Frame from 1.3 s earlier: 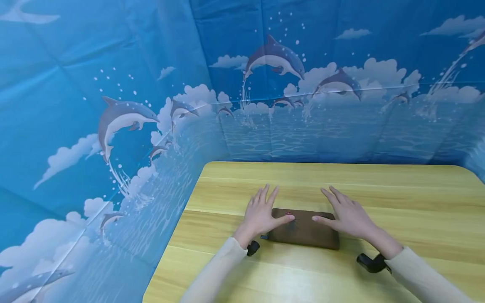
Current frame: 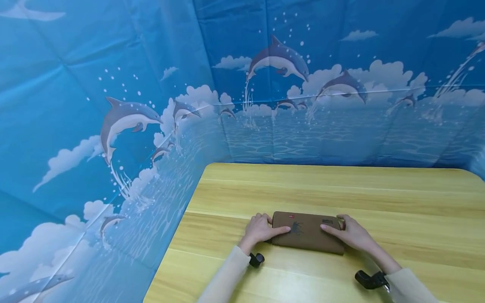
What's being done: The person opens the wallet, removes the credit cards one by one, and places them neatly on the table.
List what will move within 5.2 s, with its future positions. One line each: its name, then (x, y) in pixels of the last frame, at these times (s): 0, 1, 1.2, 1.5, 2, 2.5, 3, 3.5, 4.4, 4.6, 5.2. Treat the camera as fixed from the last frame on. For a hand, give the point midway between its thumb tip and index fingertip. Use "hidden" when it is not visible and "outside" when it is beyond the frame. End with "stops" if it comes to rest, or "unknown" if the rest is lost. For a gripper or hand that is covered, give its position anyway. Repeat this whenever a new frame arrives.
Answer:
left hand: (287, 227) (288, 230) (287, 230) (287, 229) (288, 230) (288, 230) (285, 230) (285, 237) (282, 240) stops

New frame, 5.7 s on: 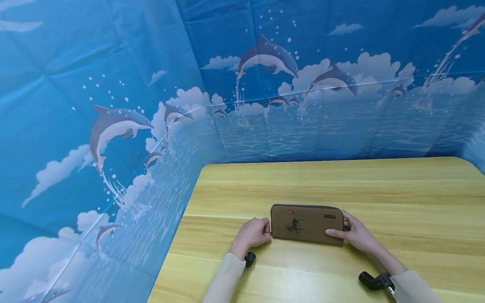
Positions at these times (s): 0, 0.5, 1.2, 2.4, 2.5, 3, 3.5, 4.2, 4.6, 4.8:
left hand: (274, 235) (275, 235) (273, 237) (272, 232) (272, 231) (272, 225) (271, 219) (275, 211) (281, 212) (283, 212)

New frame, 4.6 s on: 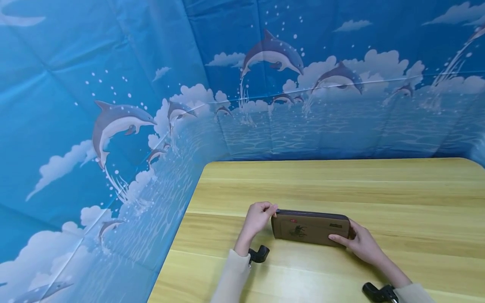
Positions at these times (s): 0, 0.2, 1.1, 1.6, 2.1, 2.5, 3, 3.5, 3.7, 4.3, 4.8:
left hand: (284, 211) (286, 211) (307, 212) (320, 213) (331, 215) (330, 216) (321, 219) (303, 214) (293, 205) (296, 221) (296, 225)

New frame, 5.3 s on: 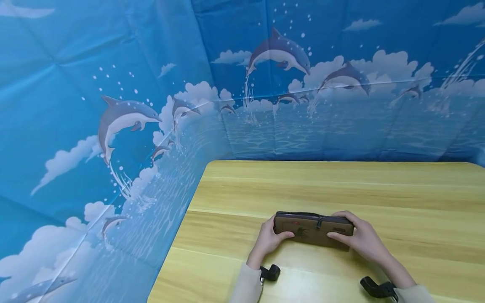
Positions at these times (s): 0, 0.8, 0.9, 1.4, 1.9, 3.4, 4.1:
right hand: (337, 225) (323, 221) (324, 220) (328, 216) (332, 216) (340, 215) (352, 217)

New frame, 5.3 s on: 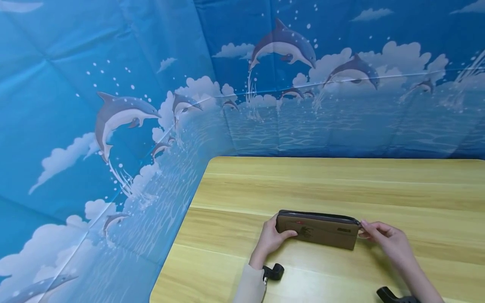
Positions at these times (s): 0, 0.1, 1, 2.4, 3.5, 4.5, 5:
right hand: (368, 227) (369, 228) (370, 239) (370, 250) (371, 247) (363, 218) (354, 220)

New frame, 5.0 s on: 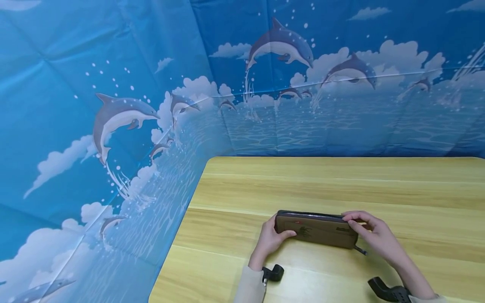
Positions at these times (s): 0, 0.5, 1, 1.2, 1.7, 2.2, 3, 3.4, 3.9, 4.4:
left hand: (301, 225) (301, 225) (301, 225) (299, 223) (287, 210) (291, 215) (291, 219) stops
right hand: (353, 220) (353, 219) (354, 219) (353, 220) (354, 223) (353, 226) (355, 227) (355, 227) (357, 228) (355, 205)

